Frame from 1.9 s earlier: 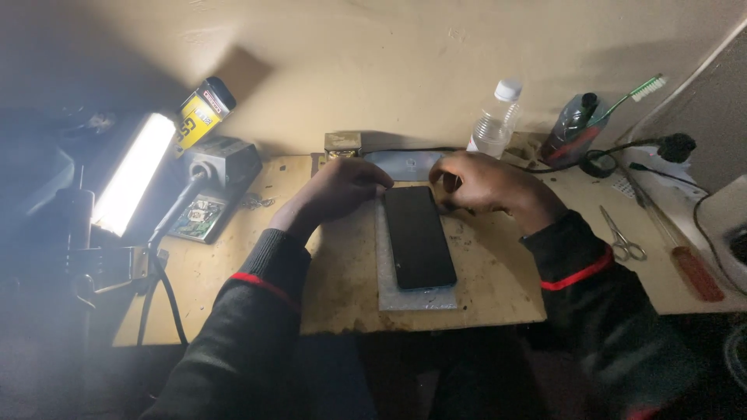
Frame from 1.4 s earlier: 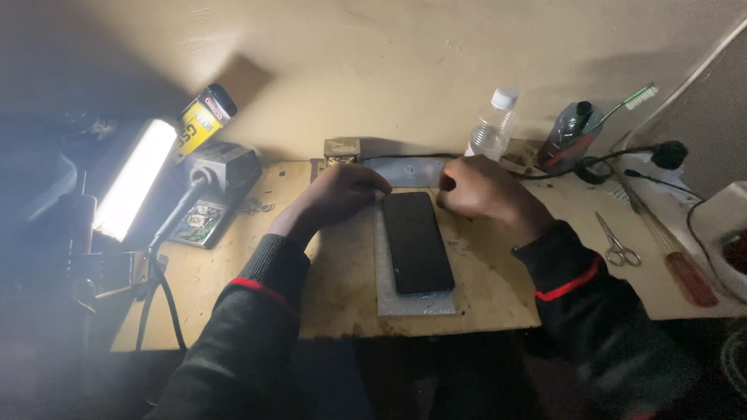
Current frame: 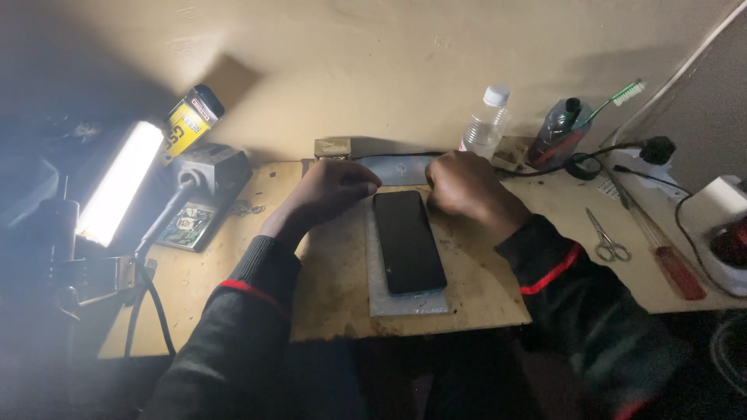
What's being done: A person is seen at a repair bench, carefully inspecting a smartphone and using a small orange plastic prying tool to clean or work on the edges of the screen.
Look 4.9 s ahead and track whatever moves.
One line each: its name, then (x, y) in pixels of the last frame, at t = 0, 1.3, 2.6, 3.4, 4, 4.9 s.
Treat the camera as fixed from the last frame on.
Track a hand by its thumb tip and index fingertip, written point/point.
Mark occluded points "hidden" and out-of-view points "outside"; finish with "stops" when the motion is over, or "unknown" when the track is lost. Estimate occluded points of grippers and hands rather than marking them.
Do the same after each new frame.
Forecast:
black smartphone with teal edges: (409, 243) (413, 244) (422, 169) stops
thin metal ejector pin: hidden hidden (354, 143) (373, 141) stops
left hand: (375, 188)/(380, 181) (362, 178)/(362, 188) (339, 129)/(337, 135) (354, 125)/(353, 135) stops
right hand: (430, 192)/(441, 194) (402, 190)/(420, 194) (414, 146)/(409, 145) (411, 140)/(407, 138) (412, 137)/(406, 140) (405, 141)/(408, 134)

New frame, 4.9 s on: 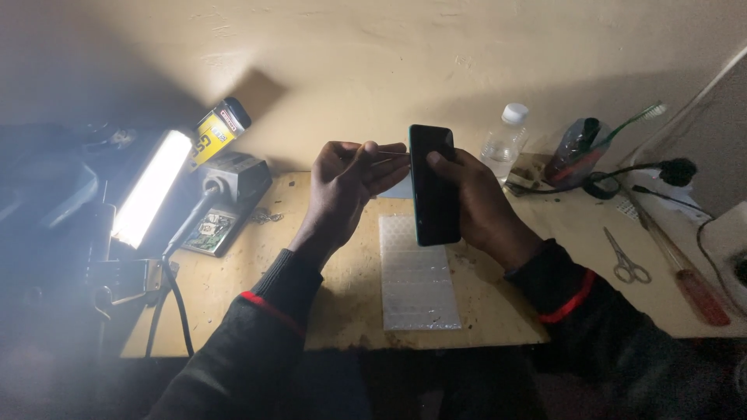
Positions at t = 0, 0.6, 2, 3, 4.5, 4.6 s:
black smartphone with teal edges: (434, 186) (427, 173) (434, 163) (418, 171) (429, 175) (428, 176)
thin metal ejector pin: (390, 153) hidden hidden hidden (367, 153) (365, 154)
left hand: (375, 137)/(370, 145) (356, 134)/(354, 142) (356, 147)/(356, 149) (387, 162)/(393, 159) (352, 138)/(357, 138) (350, 139)/(356, 140)
right hand: (423, 156)/(426, 149) (454, 134)/(412, 138) (455, 140)/(422, 139) (477, 133)/(423, 139) (420, 167)/(420, 155) (423, 169)/(424, 155)

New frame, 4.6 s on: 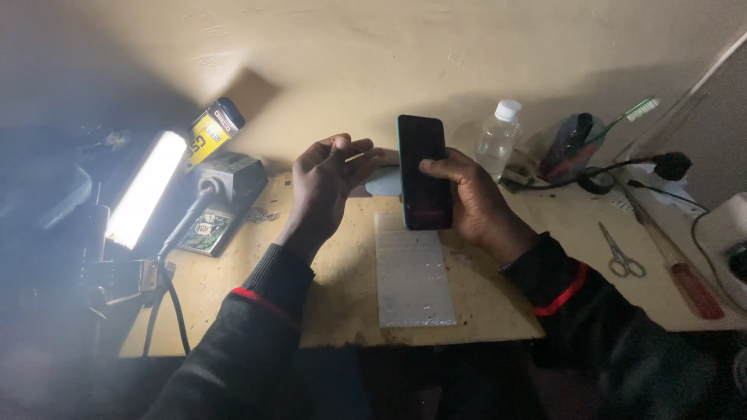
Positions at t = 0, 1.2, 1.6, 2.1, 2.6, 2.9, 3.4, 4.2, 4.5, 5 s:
left hand: (347, 137)/(352, 138) (347, 136)/(353, 136) (349, 137)/(354, 137) (351, 138)/(354, 137) (356, 141)/(355, 139) (360, 145)/(357, 141) (363, 145)/(357, 145) (364, 136)/(358, 138) (360, 135)/(352, 133) (353, 211)/(334, 201)
right hand: (420, 166)/(420, 152) (411, 149)/(404, 145) (417, 150)/(403, 150) (416, 150)/(405, 150) (417, 150)/(411, 146) (409, 155)/(413, 140) (404, 157)/(408, 142) (411, 147)/(416, 137) (408, 159)/(425, 145) (416, 147)/(425, 144)

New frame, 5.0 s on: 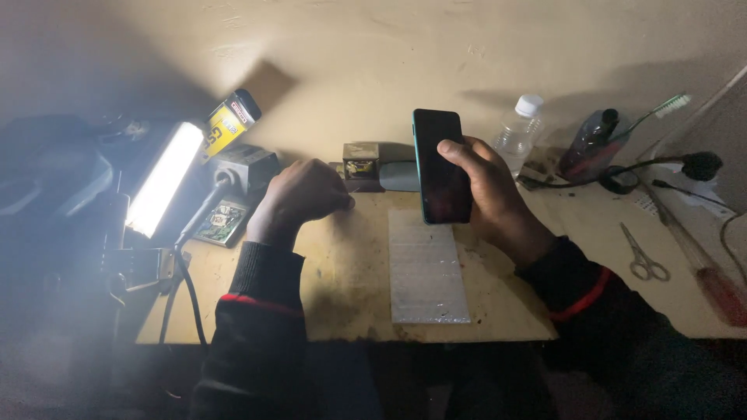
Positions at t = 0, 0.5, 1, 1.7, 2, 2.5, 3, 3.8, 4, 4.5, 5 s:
black smartphone with teal edges: (442, 167) (442, 168) (446, 164) (432, 175) (428, 178) (426, 186) (443, 172) (432, 169) (424, 164) (417, 155) (419, 158)
small black SIM tray: hidden hidden hidden hidden hidden hidden (372, 172) (380, 194) (382, 200) stops
left hand: (364, 205)/(345, 195) (375, 205)/(374, 196) (413, 199)/(416, 196) (392, 146)/(395, 150) (392, 153)/(395, 156) (395, 160)/(396, 165) (368, 158)/(372, 168) (419, 163)/(411, 167) (415, 163)/(410, 159) (404, 159)/(404, 149) (407, 155)/(410, 149)
right hand: (431, 141)/(439, 139) (432, 142)/(439, 139) (438, 137)/(447, 130) (418, 159)/(430, 142) (412, 168)/(428, 145) (411, 165)/(424, 154) (431, 147)/(442, 147) (427, 169)/(434, 139) (432, 182)/(431, 136) (449, 188)/(434, 122) (453, 179)/(437, 124)

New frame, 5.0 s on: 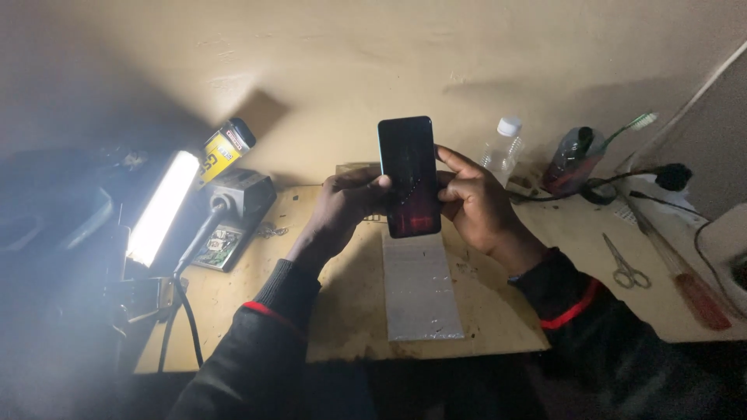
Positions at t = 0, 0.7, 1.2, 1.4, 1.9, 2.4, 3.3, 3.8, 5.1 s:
black smartphone with teal edges: (410, 177) (412, 181) (412, 182) (410, 181) (410, 180) (410, 180) (411, 177) (412, 176) (383, 176)
left hand: (398, 176)/(400, 169) (392, 179)/(398, 181) (390, 181)/(398, 181) (390, 180)/(398, 181) (391, 178)/(399, 181) (389, 180)/(397, 181) (390, 180)/(397, 179) (389, 178)/(397, 177) (364, 151)/(360, 150)
right hand: (442, 197)/(425, 144) (443, 206)/(427, 155) (446, 210)/(426, 155) (445, 213)/(423, 152) (447, 214)/(423, 152) (447, 215)/(424, 153) (439, 170)/(418, 154) (440, 165)/(418, 152) (396, 204)/(401, 209)

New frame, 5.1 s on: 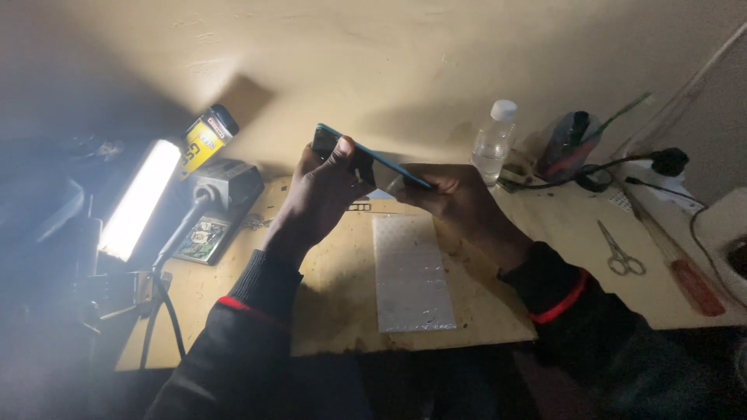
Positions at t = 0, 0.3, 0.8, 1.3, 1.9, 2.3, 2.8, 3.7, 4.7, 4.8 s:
black smartphone with teal edges: (371, 163) (362, 164) (357, 167) (354, 169) (360, 169) (368, 172) (367, 168) (379, 172) (396, 209) (395, 209)
left hand: (351, 137)/(349, 138) (340, 127)/(342, 137) (343, 130)/(335, 139) (353, 132)/(332, 141) (350, 131)/(331, 143) (354, 135)/(335, 142) (356, 134)/(335, 138) (383, 131)/(354, 133) (425, 168)/(392, 163) (449, 174)/(410, 161)
right hand: (384, 192)/(390, 197) (413, 190)/(391, 162) (410, 192)/(385, 174) (403, 191)/(385, 176) (408, 191)/(394, 177) (412, 188)/(400, 175) (412, 180)/(396, 169) (400, 167)/(390, 159) (417, 158)/(403, 134) (423, 164)/(409, 142)

